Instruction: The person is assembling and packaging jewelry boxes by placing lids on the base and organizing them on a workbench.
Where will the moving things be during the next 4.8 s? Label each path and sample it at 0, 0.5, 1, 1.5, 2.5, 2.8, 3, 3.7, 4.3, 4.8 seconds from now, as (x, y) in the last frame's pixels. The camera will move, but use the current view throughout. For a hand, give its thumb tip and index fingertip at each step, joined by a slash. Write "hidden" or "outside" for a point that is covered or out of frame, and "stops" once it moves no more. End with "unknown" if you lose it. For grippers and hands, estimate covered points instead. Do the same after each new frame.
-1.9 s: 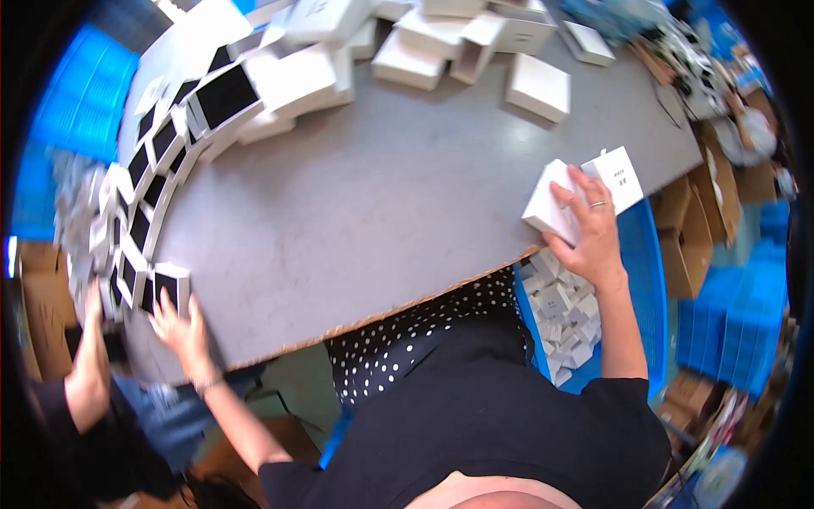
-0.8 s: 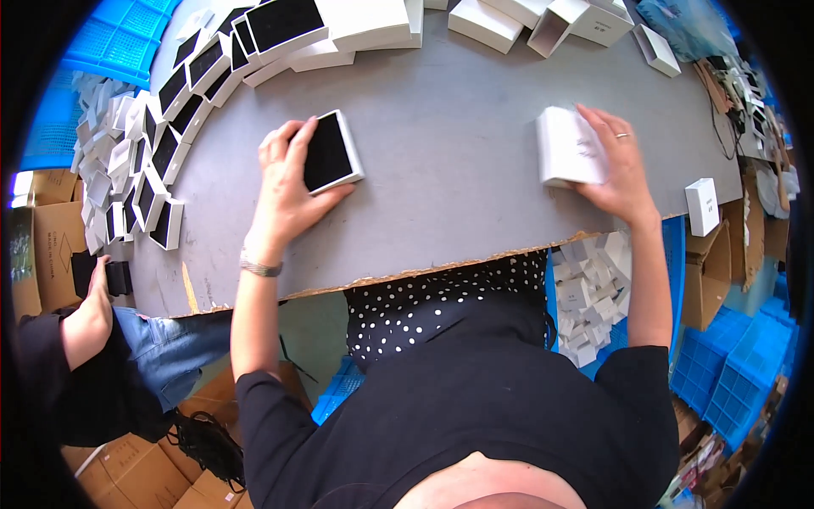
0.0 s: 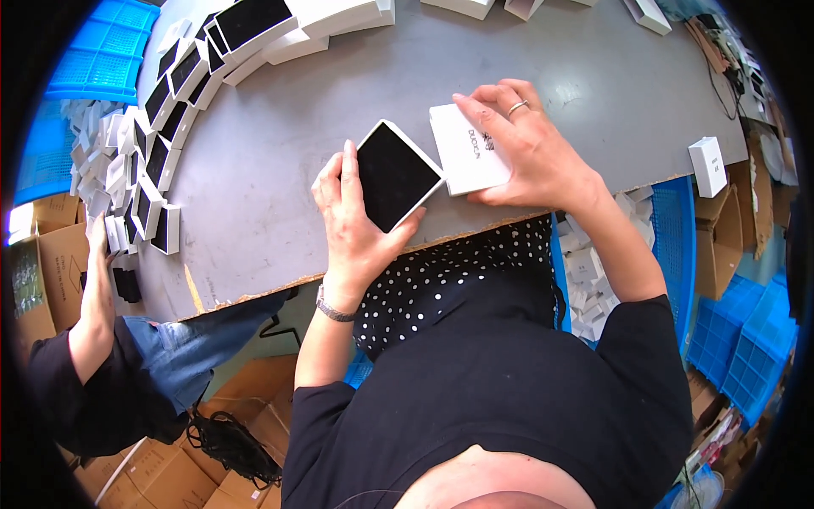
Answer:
white tray with black lining: (396, 176) (408, 191) hidden hidden hidden hidden hidden hidden hidden hidden
white printed box sleeve: (471, 148) (457, 170) (524, 143) (693, 169) stops
white tray with black lining: hidden hidden hidden (254, 192) (307, 162) (368, 185) (370, 171) (368, 166) hidden hidden
white printed box sleeve: hidden hidden (341, 0) (350, 3) (411, 155) (439, 147) (433, 151) (429, 146) (499, 132) (653, 177)
white tray with black lining: hidden hidden hidden (224, 120) (224, 120) (224, 120) (224, 120) (224, 120) (224, 120) (359, 138)
left hand: (411, 210)/(348, 140) (427, 231)/(388, 141) (264, 177)/(223, 160) (275, 205)/(254, 185) (322, 205)/(294, 144) (368, 230)/(325, 157) (382, 214)/(349, 135) (403, 211)/(340, 117) (335, 138)/(290, 83) (388, 172)/(362, 131)
right hand: (480, 186)/(458, 98) (471, 200)/(427, 123) (512, 180)/(485, 107) (377, 17)/outside (434, 193)/(396, 129) (451, 182)/(421, 120) (449, 187)/(412, 129) (450, 178)/(406, 127) (510, 171)/(489, 108) (379, 38)/outside

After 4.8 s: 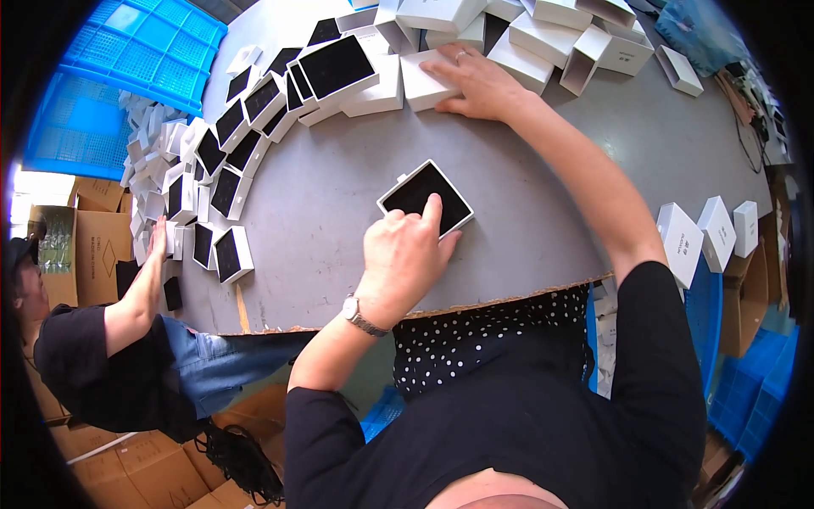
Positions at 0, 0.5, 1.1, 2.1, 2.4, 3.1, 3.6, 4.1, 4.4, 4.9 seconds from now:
white tray with black lining: (426, 202) (402, 237) (428, 210) (466, 222) hidden hidden hidden hidden hidden hidden
white printed box sleeve: (430, 79) (543, 149) (559, 166) (514, 223) (507, 227) (646, 200) stops
white tray with black lining: (337, 69) (337, 69) (337, 69) (337, 69) (337, 69) (334, 155) (422, 209) (417, 205) (437, 224) (442, 224)
white printed box sleeve: (432, 7) (432, 7) (432, 7) (432, 7) (432, 7) (432, 7) (435, 30) (488, 215) (493, 210) (504, 218)
left hand: (447, 236)/(427, 196) (396, 282)/(401, 181) (436, 246)/(393, 171) (496, 270)/(453, 163) (447, 230)/(406, 167) (343, 227)/(272, 181) (428, 246)/(401, 188) (439, 240)/(389, 178) (441, 262)/(419, 171) (451, 266)/(425, 181)
right hand: (445, 106)/(427, 62) (547, 158)/(554, 106) (574, 202)/(558, 158) (522, 261)/(505, 228) (540, 252)/(515, 208) (385, 140)/(367, 144) (462, 51)/(444, 6) (499, 241)/(483, 185) (506, 238)/(479, 186) (513, 250)/(492, 194)

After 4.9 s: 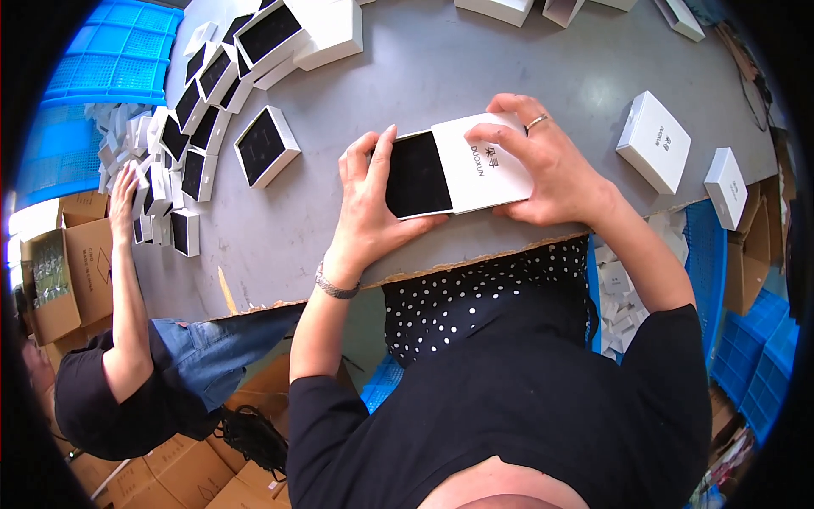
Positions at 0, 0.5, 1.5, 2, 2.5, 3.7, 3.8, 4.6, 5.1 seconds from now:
white printed box sleeve: (483, 162) (494, 145) (636, 155) (636, 155) (636, 155) (636, 155) (636, 155) (636, 155) hidden
white tray with black lining: (266, 146) (266, 146) (403, 155) (373, 147) (378, 155) (392, 158) (377, 164) hidden hidden
white printed box sleeve: hidden hidden (527, 104) (482, 149) (428, 81) (456, 134) (441, 139) (427, 158) (684, 196)
left hand: (435, 220)/(395, 128) (391, 160)/(347, 101) (413, 195)/(384, 145) (397, 177)/(350, 141) (399, 187)/(356, 148) (413, 194)/(373, 126) (404, 201)/(362, 133) (432, 167)/(357, 93) (283, 69)/(255, 29)
right hand: (504, 198)/(473, 136) (518, 189)/(485, 130) (537, 160)/(545, 118) (513, 178)/(485, 109) (416, 122)/(431, 59) (459, 183)/(428, 99) (457, 179)/(424, 101) (434, 203)/(399, 135) (673, 212)/(700, 172)

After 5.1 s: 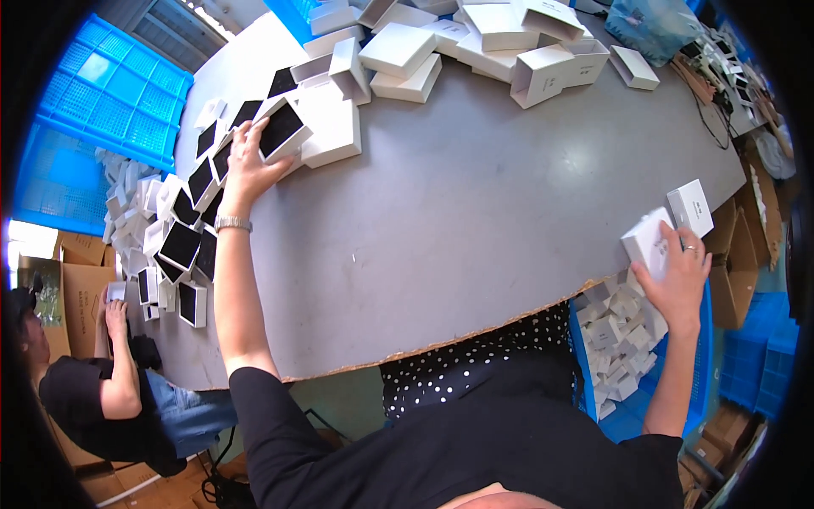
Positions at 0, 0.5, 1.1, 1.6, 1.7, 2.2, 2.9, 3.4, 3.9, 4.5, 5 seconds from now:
white tray with black lining: (280, 131) (363, 246) (436, 249) (414, 248) (417, 240) (418, 232) (411, 232) (417, 257) hidden hidden hidden
white printed box sleeve: (541, 76) (532, 74) (492, 242) (470, 236) (475, 232) (479, 228) (468, 228) (449, 260) (526, 227) (642, 232) hidden
white tray with black lining: hidden (276, 140) (276, 140) (276, 140) (276, 140) (276, 140) (276, 140) (276, 140) (276, 140) (291, 223) (370, 257)
white printed box sleeve: (331, 132) (331, 132) (331, 132) (331, 132) (331, 132) (331, 132) (331, 132) (331, 132) (331, 132) (350, 143) (469, 164)
left hand: (291, 158)/(266, 116) (411, 287)/(348, 244) (430, 286)/(417, 206) (434, 286)/(364, 187) (438, 272)/(367, 182) (380, 212)/(372, 162) (354, 193)/(374, 153) (361, 175)/(390, 138) (342, 183)/(318, 151) (324, 241)/(287, 211) (367, 294)/(358, 216)
right hand: (642, 261)/(664, 218) (548, 85)/(524, 48) (496, 276)/(474, 200) (477, 270)/(452, 196) (482, 267)/(456, 193) (491, 264)/(462, 189) (480, 265)/(445, 197) (467, 292)/(426, 226) (536, 261)/(519, 193) (362, 170)/(349, 122) (478, 203)/(467, 141)

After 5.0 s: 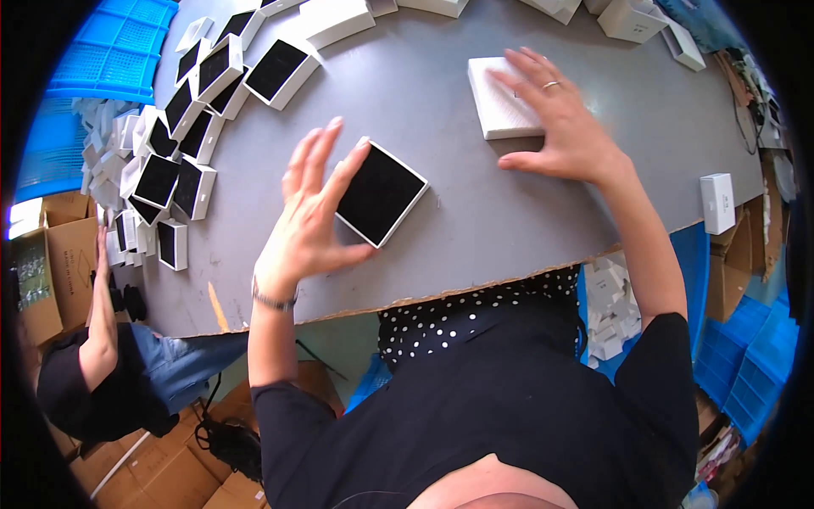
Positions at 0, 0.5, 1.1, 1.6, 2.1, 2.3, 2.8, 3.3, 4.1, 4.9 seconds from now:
white tray with black lining: (379, 193) (418, 183) (444, 159) (463, 202) hidden hidden hidden hidden hidden hidden
white printed box sleeve: (505, 97) (508, 158) (539, 171) (514, 189) (658, 146) hidden hidden hidden hidden hidden
white tray with black lining: (281, 71) (281, 71) (281, 71) (281, 71) (276, 79) (312, 80) (339, 151) (423, 145) (387, 149) (431, 181)
white printed box sleeve: outside outside outside outside outside outside outside (507, 144) (501, 171) (504, 171)
left hand: (367, 233)/(364, 143) (424, 236)/(366, 155) (447, 200)/(416, 123) (461, 238)/(429, 133) (306, 105)/(271, 75) (319, 119)/(294, 92) (365, 189)/(313, 142) (421, 191)/(393, 135) (402, 190)/(351, 125) (428, 223)/(405, 137)
right hand: (504, 140)/(500, 71) (528, 192)/(509, 153) (541, 209)/(539, 169) (521, 220)/(499, 179) (641, 160)/(657, 130) (635, 135)/(652, 118) outside (518, 187)/(495, 121) (512, 204)/(482, 168) (513, 213)/(492, 181)

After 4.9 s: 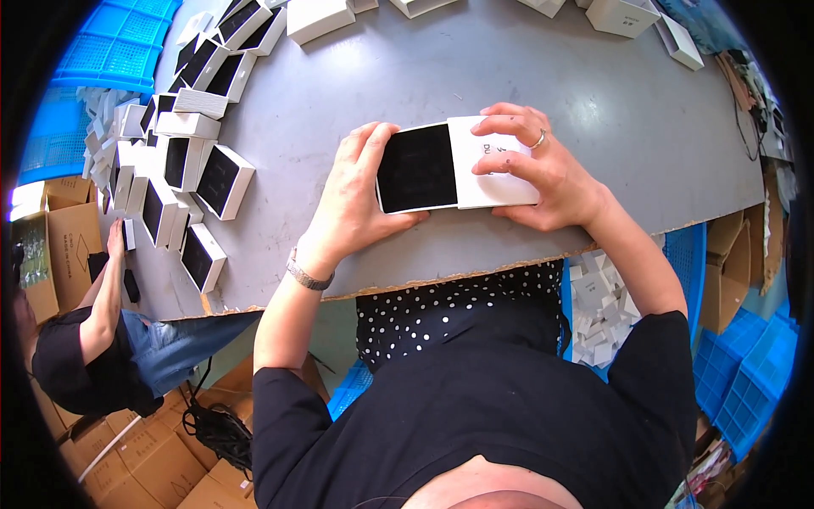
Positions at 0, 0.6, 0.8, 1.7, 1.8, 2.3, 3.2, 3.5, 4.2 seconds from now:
white printed box sleeve: (493, 160) (571, 143) (675, 157) (675, 157) (675, 157) (675, 157) hidden hidden hidden
white tray with black lining: (224, 181) (223, 186) (276, 153) (358, 178) (360, 183) hidden hidden hidden hidden
white printed box sleeve: (422, 6) (422, 6) (422, 6) (409, 150) (411, 153) (372, 176) (653, 179) stops
white tray with black lining: (202, 257) (202, 257) (202, 257) (202, 257) (202, 257) (202, 257) (378, 167) (347, 200) (324, 192)
white printed box sleeve: hidden hidden hidden hidden hidden hidden outside outside (443, 168)
left hand: (416, 212)/(393, 125) (282, 182)/(244, 154) (300, 178)/(273, 143) (368, 224)/(321, 149) (367, 231)/(322, 152) (390, 188)/(306, 122) (379, 221)/(399, 178) (382, 239)/(366, 193) (356, 225)/(335, 186)
right hand: (503, 205)/(480, 170) (549, 145)/(530, 96) (440, 21)/outside (433, 184)/(394, 117) (437, 188)/(386, 124) (404, 211)/(340, 162) outside outside (471, 200)/(431, 119)

